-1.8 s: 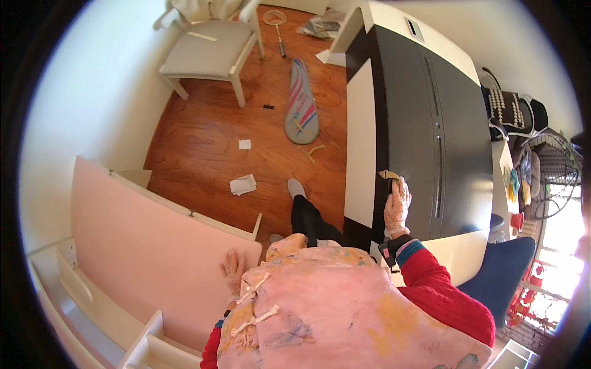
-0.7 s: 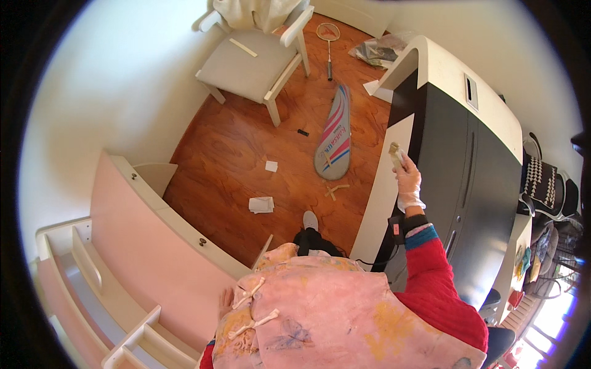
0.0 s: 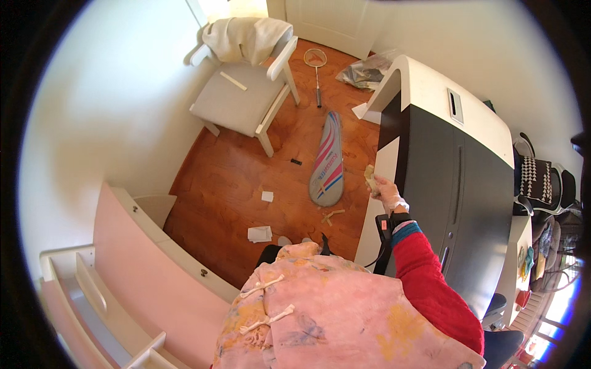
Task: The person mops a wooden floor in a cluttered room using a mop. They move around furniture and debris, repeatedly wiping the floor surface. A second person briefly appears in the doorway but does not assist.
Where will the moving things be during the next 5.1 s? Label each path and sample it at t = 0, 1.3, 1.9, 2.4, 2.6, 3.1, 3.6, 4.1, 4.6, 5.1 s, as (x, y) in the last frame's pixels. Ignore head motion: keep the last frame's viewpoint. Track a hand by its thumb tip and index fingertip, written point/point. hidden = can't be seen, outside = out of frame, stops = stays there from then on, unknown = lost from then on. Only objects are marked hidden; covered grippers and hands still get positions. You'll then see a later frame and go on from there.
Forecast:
crumpled tan scrap: (370, 175) (347, 191) (309, 147) (300, 115) (302, 113) (307, 116) (313, 110) (312, 102) (310, 89) (309, 60)
badminton racket: (317, 77) (317, 77) (317, 77) (317, 77) (317, 77) (317, 77) (318, 78) (326, 76) (343, 53) (335, 15)
gray racket cover with pink stripes: (328, 163) (328, 163) (328, 163) (328, 163) (328, 163) (328, 163) (328, 158) (341, 150) (356, 118) (329, 79)
left hand: (241, 312)/(235, 301) (224, 155)/(226, 153) (319, 122)/(321, 126) (311, 102)/(310, 104) (312, 101)/(311, 102) (316, 108)/(311, 108) (320, 105)/(313, 105) (325, 106)/(323, 108) (329, 71)/(330, 78) (322, 25)/(324, 31)
right hand: (374, 185)/(371, 176) (345, 180)/(347, 180) (319, 135)/(321, 129) (350, 165)/(352, 169) (345, 157)/(347, 159) (335, 154)/(345, 152) (335, 149)/(346, 146) (342, 141)/(345, 144) (355, 105)/(357, 107) (346, 59)/(351, 53)

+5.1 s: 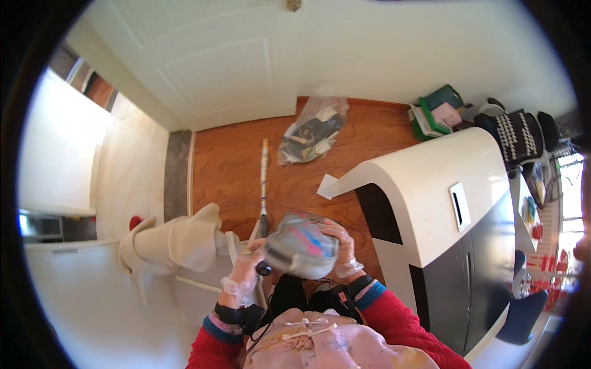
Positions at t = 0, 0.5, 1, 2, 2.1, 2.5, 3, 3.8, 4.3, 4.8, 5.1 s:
crumpled tan scrap: (264, 246) (242, 223) (252, 215) (226, 206) (219, 206) (202, 213) (251, 162) (263, 147) stops
badminton racket: (264, 194) (250, 155) (253, 143) (193, 165) (219, 169) (238, 120) (271, 82) (365, 63) (348, 62) hidden hidden
gray racket cover with pink stripes: (302, 247) (325, 165) (343, 139) (224, 207) (219, 207) (224, 149) (257, 102) (344, 88) (317, 93) (314, 95) (309, 89)
left hand: (268, 249)/(272, 240) (257, 216)/(261, 198) (278, 198)/(277, 182) (184, 196)/(184, 203) (178, 190)/(190, 187) (168, 172)/(172, 169) (221, 136)/(205, 134) (216, 176)/(217, 176) (231, 192)/(231, 192) (240, 209)/(235, 205) (169, 187)/(162, 198)
right hand: (320, 241)/(323, 231) (323, 191)/(321, 177) (326, 157)/(320, 149) (256, 169)/(248, 172) (252, 166)/(243, 169) (249, 122)/(240, 121) (281, 97)/(276, 91) (346, 96)/(348, 92) (325, 80)/(327, 81) (312, 77)/(315, 77) (312, 69)/(315, 68)

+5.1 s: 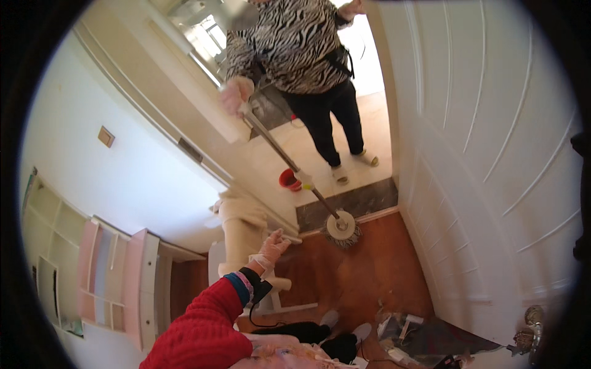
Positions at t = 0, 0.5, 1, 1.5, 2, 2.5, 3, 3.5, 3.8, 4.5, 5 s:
spin mop with white and steel handle: (263, 132) (263, 132) (267, 128) (254, 166) (219, 247) (198, 290) (148, 329) (188, 317) (152, 329) (145, 329) (135, 321)
left hand: (289, 244)/(283, 233) (293, 149)/(280, 147) (299, 155)/(305, 157) (333, 211)/(332, 206) (314, 271)/(314, 263) (286, 305)/(283, 299) outside (246, 336)/(254, 336) (229, 340)/(231, 339) (215, 337)/(215, 338) (204, 329)/(203, 331)
right hand: (474, 337)/(477, 337) (410, 337)/(415, 333) (371, 277)/(374, 268) (226, 166)/(239, 127) (196, 220)/(195, 216) (175, 256)/(175, 247) (161, 269)/(161, 268) (140, 294)/(145, 292) (93, 308)/(96, 293) (85, 277)/(89, 259) (66, 232)/(73, 228)

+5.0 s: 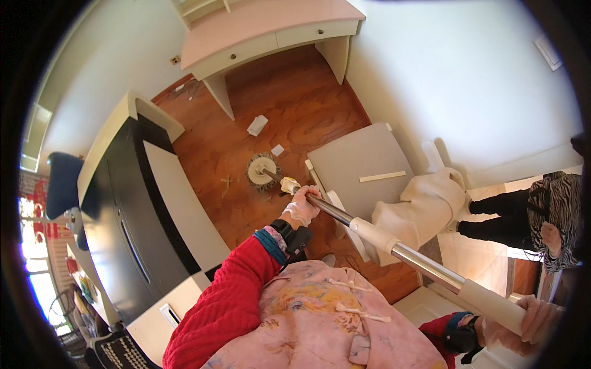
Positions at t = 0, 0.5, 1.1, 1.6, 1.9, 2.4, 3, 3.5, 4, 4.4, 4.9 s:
spin mop with white and steel handle: (373, 235) (341, 118) (342, 137) (338, 113) (326, 86) (306, 68) (286, 78) (319, 73) (311, 70) (295, 76) (275, 83)
left hand: (308, 185)/(307, 189) (326, 112)/(332, 118) (350, 142)/(350, 145) (340, 129)/(342, 134) (331, 103)/(330, 106) (311, 83)/(308, 83) (287, 94)/(283, 94) (320, 86)/(318, 86) (306, 76)/(304, 78) (286, 84)/(286, 87) (262, 93)/(262, 96)

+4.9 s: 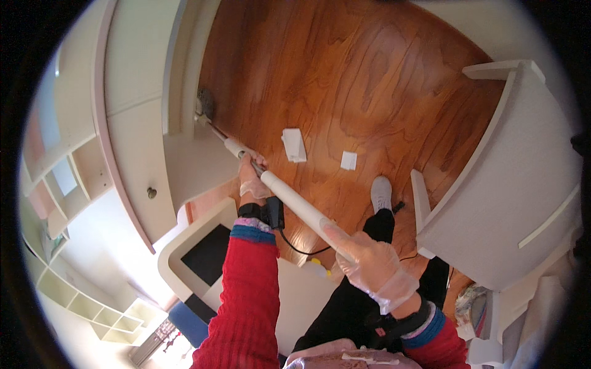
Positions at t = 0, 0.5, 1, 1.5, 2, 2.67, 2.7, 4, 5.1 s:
spin mop with white and steel handle: (236, 149) (254, 89) (269, 34) (251, 54) (239, 112) (233, 146) (232, 144) (271, 80) (264, 203)
left hand: (247, 151)/(251, 158) (269, 99)/(269, 102) (289, 47)/(287, 48) (275, 64)/(271, 64) (262, 120)/(261, 122) (259, 149)/(258, 150) (260, 146)/(258, 147) (327, 90)/(313, 85) (314, 187)/(306, 183)
right hand: (342, 254)/(333, 220) (382, 240)/(380, 206) (372, 211)/(380, 173) (343, 206)/(348, 170) (345, 243)/(342, 210) (356, 254)/(347, 222) (361, 253)/(352, 220) (416, 312)/(434, 275) (430, 352)/(437, 334)

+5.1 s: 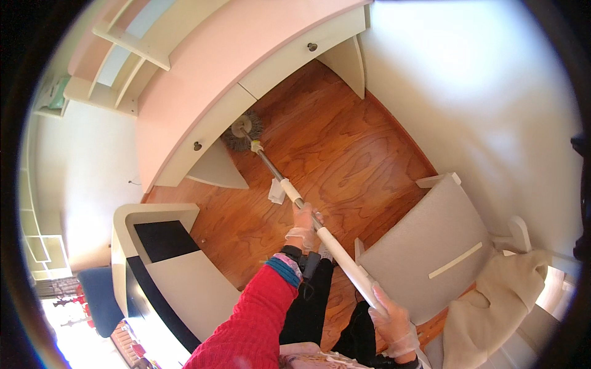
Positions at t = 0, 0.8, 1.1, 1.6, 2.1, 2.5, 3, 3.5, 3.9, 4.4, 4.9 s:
spin mop with white and steel handle: (291, 191) (355, 174) (319, 193) (281, 239) (349, 225) (389, 214) (329, 242) (348, 311) (357, 288) (443, 248) (421, 285)
folded white paper: (277, 191) (277, 191) (277, 191) (277, 191) (277, 191) (277, 191) (277, 191) (279, 240) (290, 250) stops
left hand: (309, 203)/(304, 201) (377, 196)/(368, 189) (346, 211)/(338, 205) (311, 248)/(304, 243) (372, 234)/(363, 228) (410, 235)/(402, 222) (368, 252)/(356, 240) (394, 311)/(398, 315) (396, 290)/(402, 293) (471, 268)/(467, 274) (454, 288)/(455, 292)
right hand: (371, 311)/(378, 286) (399, 333)/(412, 312) (387, 343)/(399, 321) (374, 362)/(378, 339) outside/(433, 352) outside/(438, 361) outside/(430, 366) outside outside outside unknown

